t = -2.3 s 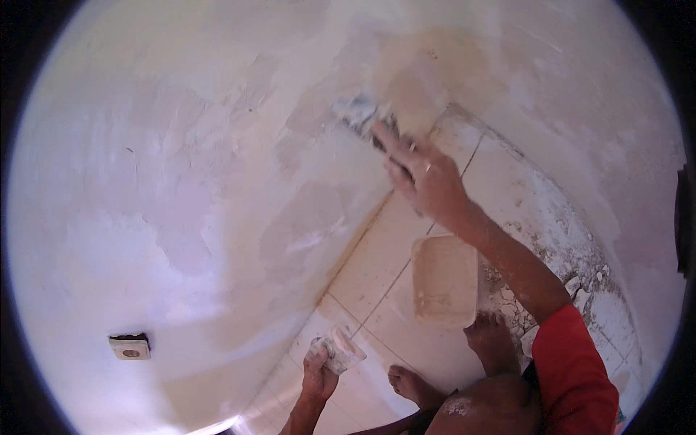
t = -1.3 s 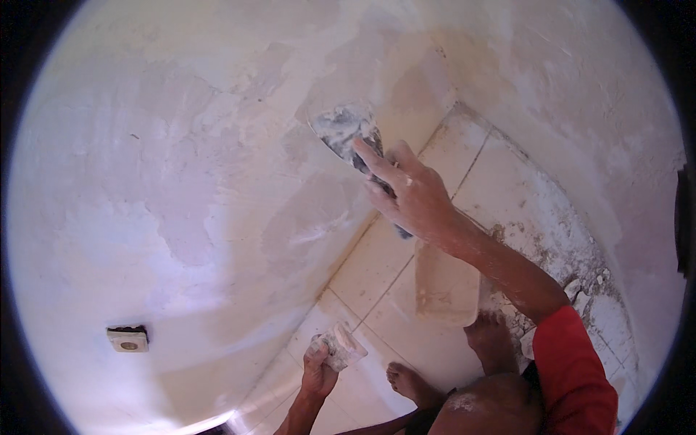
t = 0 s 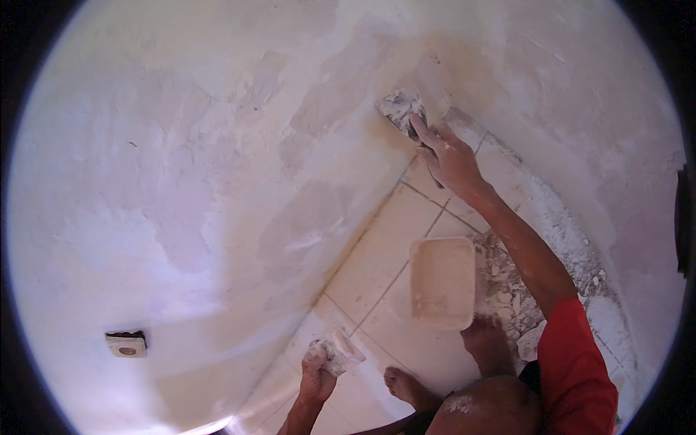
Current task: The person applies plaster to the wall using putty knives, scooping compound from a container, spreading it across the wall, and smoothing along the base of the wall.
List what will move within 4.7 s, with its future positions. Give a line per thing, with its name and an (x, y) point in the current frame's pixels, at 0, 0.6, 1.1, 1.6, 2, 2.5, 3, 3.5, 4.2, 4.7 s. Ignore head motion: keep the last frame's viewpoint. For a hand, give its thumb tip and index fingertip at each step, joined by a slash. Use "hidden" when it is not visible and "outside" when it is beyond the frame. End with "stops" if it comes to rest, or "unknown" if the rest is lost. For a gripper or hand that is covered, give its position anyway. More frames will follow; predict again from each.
putty knife with dark handle: (410, 122) (372, 169) (399, 215) (414, 305) (394, 326) (415, 294) (398, 299) (417, 317) (402, 291) (400, 292)
flat rectangular green-speckled scraper: (338, 351) (335, 353) (338, 350) (324, 324) (339, 333) (343, 333) (324, 341) (313, 332) (336, 342) (331, 340)
left hand: (322, 351)/(327, 341) (322, 352)/(325, 341) (324, 351)/(328, 339) (307, 335)/(314, 319) (345, 352)/(340, 329) (339, 342)/(340, 328) (302, 339)/(312, 331) (307, 342)/(309, 325) (319, 343)/(330, 336) (308, 341)/(318, 332)
right hand: (421, 145)/(416, 111) (385, 193)/(376, 155) (411, 232)/(398, 208) (437, 305)/(427, 319) (416, 328)/(412, 341) (437, 314)/(426, 315) (427, 304)/(397, 300) (437, 318)/(435, 328) (428, 308)/(424, 305) (433, 300)/(406, 292)

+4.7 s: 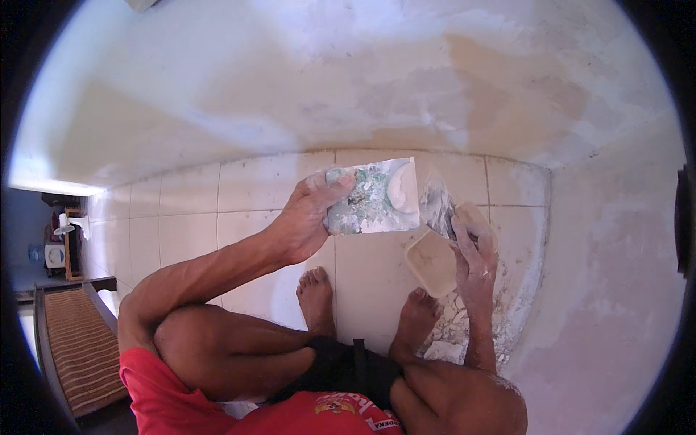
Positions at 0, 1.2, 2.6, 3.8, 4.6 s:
putty knife with dark handle: (446, 219) (465, 232) (466, 234) (461, 232) (478, 238)
flat rectangular green-speckled scraper: (373, 197) (361, 183) (452, 207) (400, 184) (257, 176)
left hand: (352, 176)/(362, 177) (348, 170)/(348, 171) (429, 214)/(462, 204) (389, 167)/(388, 160) (253, 184)/(250, 173)
right hand: (457, 249)/(458, 224) (476, 253)/(458, 254) (473, 254)/(456, 259) (467, 253)/(455, 254) (490, 249)/(481, 252)

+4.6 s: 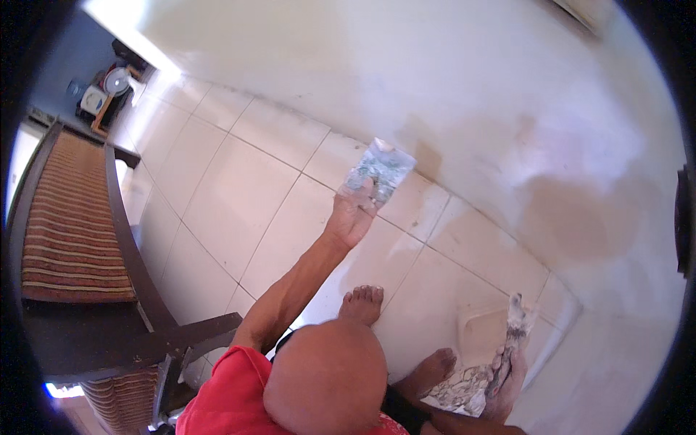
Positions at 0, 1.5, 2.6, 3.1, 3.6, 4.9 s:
putty knife with dark handle: (514, 335) (484, 227) (457, 244) (486, 240) (455, 245) (471, 256)
flat rectangular green-speckled scraper: (377, 175) (327, 162) (420, 181) (392, 175) (339, 153) (316, 101)
left hand: (371, 181)/(371, 166) (315, 169)/(318, 154) (403, 191)/(401, 186) (377, 183)/(377, 176) (326, 155)/(328, 147) (331, 98)/(318, 96)
right hand: (518, 348)/(510, 346) (494, 249)/(488, 258) (475, 258)/(459, 267) (486, 271)/(465, 275) (465, 263)/(459, 273) (478, 273)/(476, 273)

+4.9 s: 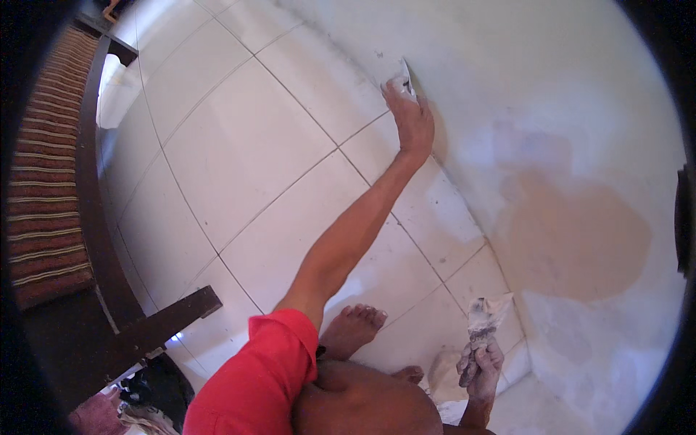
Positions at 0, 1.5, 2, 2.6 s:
flat rectangular green-speckled scraper: (401, 86) (408, 98) (364, 59) (367, 60)
left hand: (421, 94)/(406, 81) (418, 113)/(392, 91) (387, 78)/(361, 67) (389, 79)/(358, 67)

